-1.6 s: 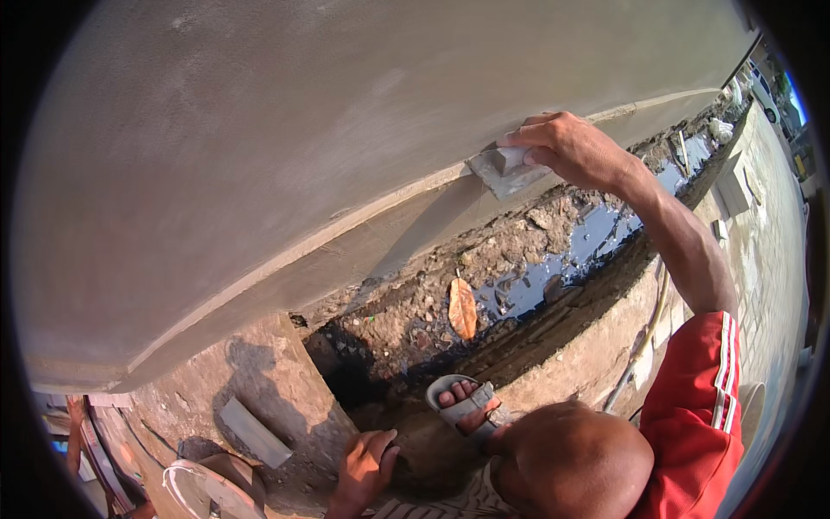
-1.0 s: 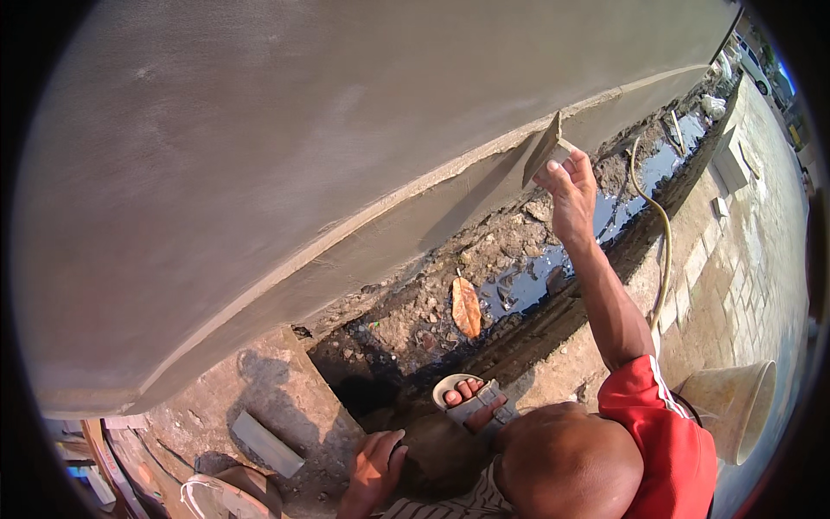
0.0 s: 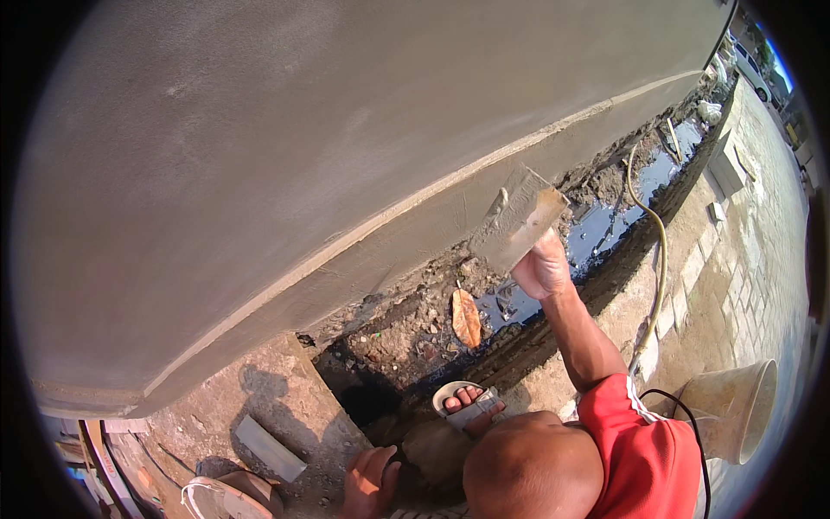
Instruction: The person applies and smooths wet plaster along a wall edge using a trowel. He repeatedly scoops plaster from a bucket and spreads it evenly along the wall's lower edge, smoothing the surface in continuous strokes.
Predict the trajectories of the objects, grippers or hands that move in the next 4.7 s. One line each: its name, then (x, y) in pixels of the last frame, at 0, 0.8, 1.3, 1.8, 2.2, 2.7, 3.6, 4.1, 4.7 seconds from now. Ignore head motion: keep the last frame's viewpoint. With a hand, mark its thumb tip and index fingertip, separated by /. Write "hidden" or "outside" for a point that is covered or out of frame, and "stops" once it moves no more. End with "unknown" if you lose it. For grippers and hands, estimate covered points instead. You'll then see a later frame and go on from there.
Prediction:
rectangular steel finishing trowel: (519, 218) (554, 187) (555, 148) (582, 146) (632, 126) (552, 157) (414, 217) (293, 353) (270, 304)
left hand: (398, 464)/(395, 451) (405, 448)/(400, 432) (408, 439)/(407, 423) (414, 437)/(411, 423) (406, 443)/(406, 426) (404, 440)/(401, 426) (391, 475)/(383, 461) (384, 506)/(372, 493) (379, 508)/(366, 495)
right hand: (535, 234)/(514, 204) (569, 193)/(559, 180) (573, 140)/(551, 128) (600, 142)/(578, 128) (640, 135)/(632, 119) (553, 162)/(561, 150) (415, 238)/(427, 219) (320, 354)/(301, 341) (285, 290)/(267, 279)

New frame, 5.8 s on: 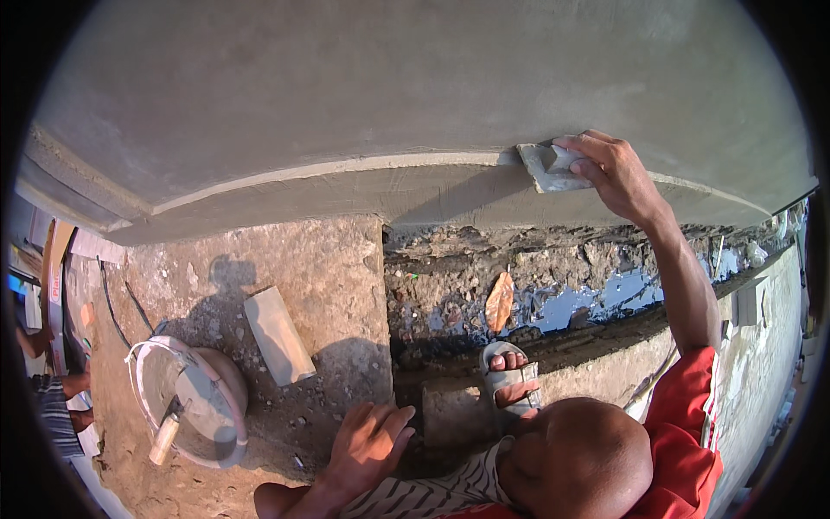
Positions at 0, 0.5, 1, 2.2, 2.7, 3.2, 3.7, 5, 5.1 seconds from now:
rectangular steel finishing trowel: (555, 165) (585, 174) (541, 169) (532, 201) (489, 207) (458, 255) (434, 294) (418, 311) (420, 311)
left hand: (409, 435)/(411, 412) (409, 433)/(412, 414) (418, 432)/(420, 411) (407, 437)/(408, 419) (410, 439)/(409, 419) (415, 441)/(417, 418) (421, 449)/(422, 422) (396, 465)/(403, 443) (395, 464)/(402, 444)
right hand: (581, 165)/(561, 145) (606, 175)/(590, 154) (564, 166)/(545, 146) (543, 224)/(534, 208) (506, 229)/(493, 215) (488, 258)/(475, 246) (449, 292)/(430, 278) (436, 308)/(418, 294) (437, 307)/(420, 293)

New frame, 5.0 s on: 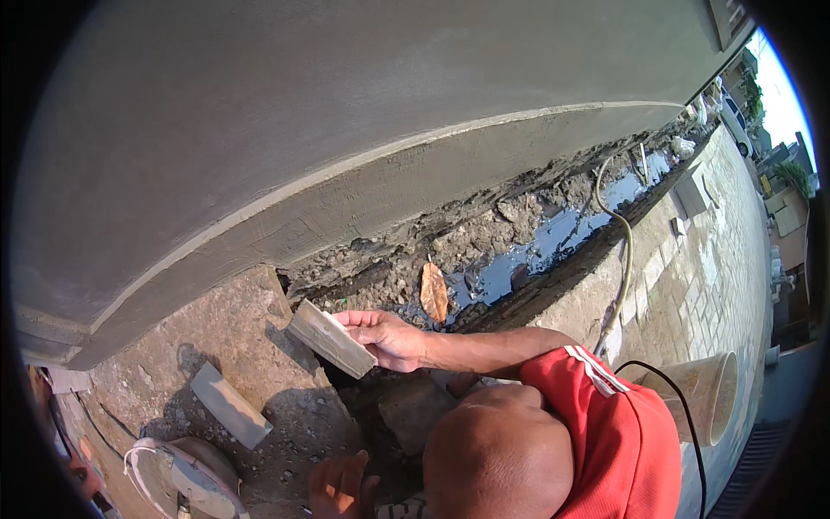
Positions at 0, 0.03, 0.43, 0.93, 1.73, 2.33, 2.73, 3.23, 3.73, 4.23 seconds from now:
rectangular steel finishing trowel: (332, 340) (334, 338) (360, 295) (397, 268) (373, 274) (361, 283) (361, 285) (353, 298) (335, 321) (198, 453)
pointed trowel with wooden handle: (183, 501) (183, 501) (183, 501) (183, 501) (184, 498) outside outside (201, 518) (201, 517) (214, 515)
left hand: (369, 488)/(365, 467) (369, 488)/(366, 468) (370, 469)/(360, 446) (370, 452)/(360, 431) outside/(177, 512) outside outside outside outside outside
right hand: (346, 332)/(328, 323) (347, 330)/(329, 321) (386, 295)/(355, 285) (417, 277)/(393, 275) (400, 278)/(378, 273) (385, 284)/(365, 280) (382, 287)/(364, 278) (373, 298)/(356, 288) (347, 320)/(331, 309) (202, 444)/(188, 437)

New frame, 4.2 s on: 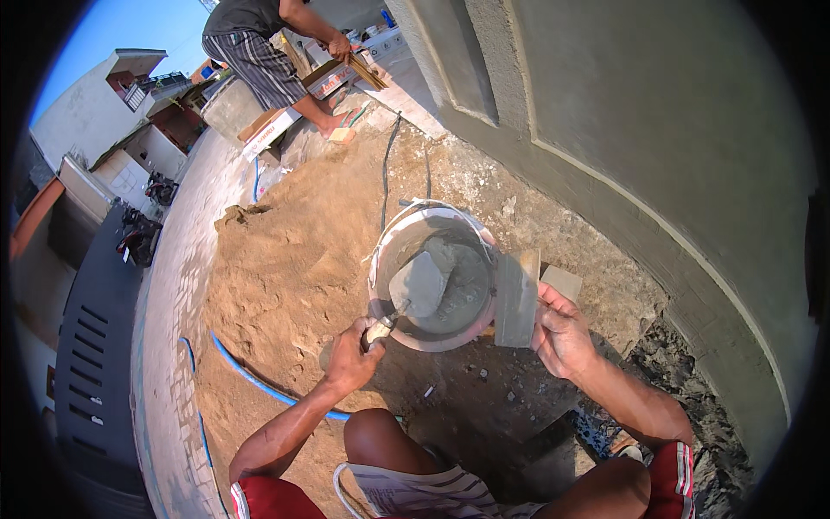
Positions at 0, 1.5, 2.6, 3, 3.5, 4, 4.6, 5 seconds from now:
rectangular steel finishing trowel: (517, 298) (479, 269) (644, 320) (731, 390) (754, 439) hidden hidden hidden
left hand: (379, 342)/(373, 329) (379, 338)/(378, 323) (459, 302)/(468, 294) (540, 327)/(550, 320) (583, 359)/(594, 353) (570, 393)/(584, 386) (588, 421)/(608, 408) (604, 435)/(616, 417)
right hand: (536, 304)/(526, 284) (490, 279)/(478, 262) (653, 333)/(648, 311) (729, 412)/(734, 382) (746, 459)/(757, 436) unknown

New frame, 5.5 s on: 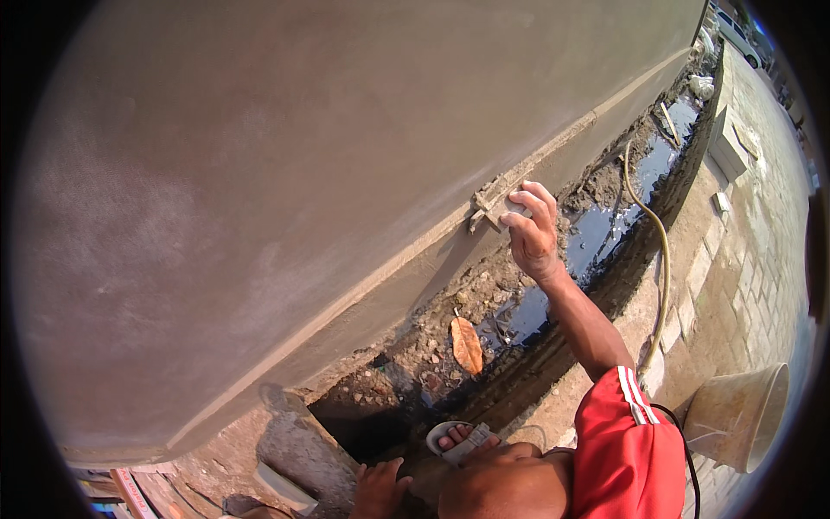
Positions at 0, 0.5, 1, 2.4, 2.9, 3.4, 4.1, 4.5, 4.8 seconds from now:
rectangular steel finishing trowel: (498, 204) (500, 212) (493, 207) (564, 160) (586, 168) (553, 191) (554, 173) (512, 220) (552, 207)
left hand: (408, 480)/(396, 461) (408, 474)/(402, 455) (418, 471)/(407, 451) (429, 464)/(418, 445) stops
right hand: (511, 218)/(506, 217) (519, 230)/(506, 225) (516, 229)/(502, 222) (585, 151)/(559, 139) (594, 177)/(592, 160) (569, 204)/(567, 187) (568, 171)/(567, 148) (532, 212)/(524, 190) (569, 201)/(559, 185)

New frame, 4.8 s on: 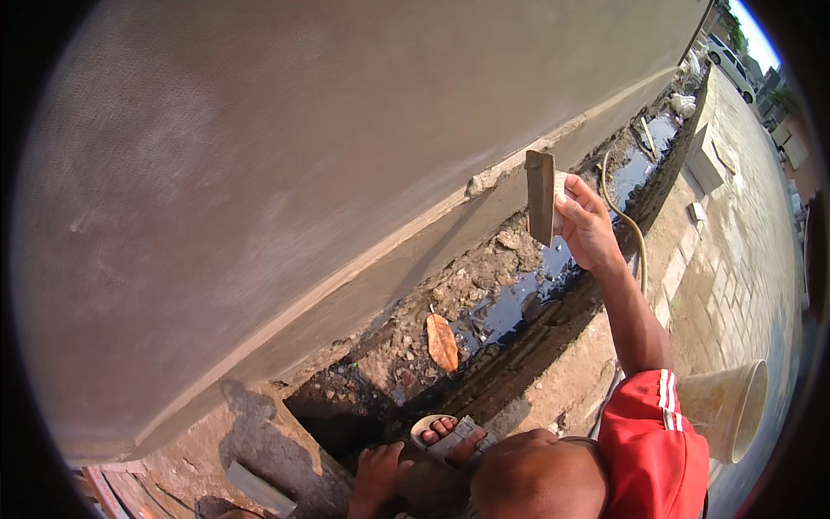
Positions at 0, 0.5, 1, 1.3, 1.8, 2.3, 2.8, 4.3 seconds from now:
rectangular steel finishing trowel: (542, 197) (574, 145) (580, 170) (558, 157) (576, 162) (570, 147) (511, 187) (575, 143)
right hand: (560, 192)/(549, 177) (577, 154)/(583, 138) (587, 172)/(591, 152) (569, 160)/(569, 139) (582, 158)/(578, 140) (583, 142)/(581, 126) (528, 181)/(525, 160) (577, 150)/(581, 133)

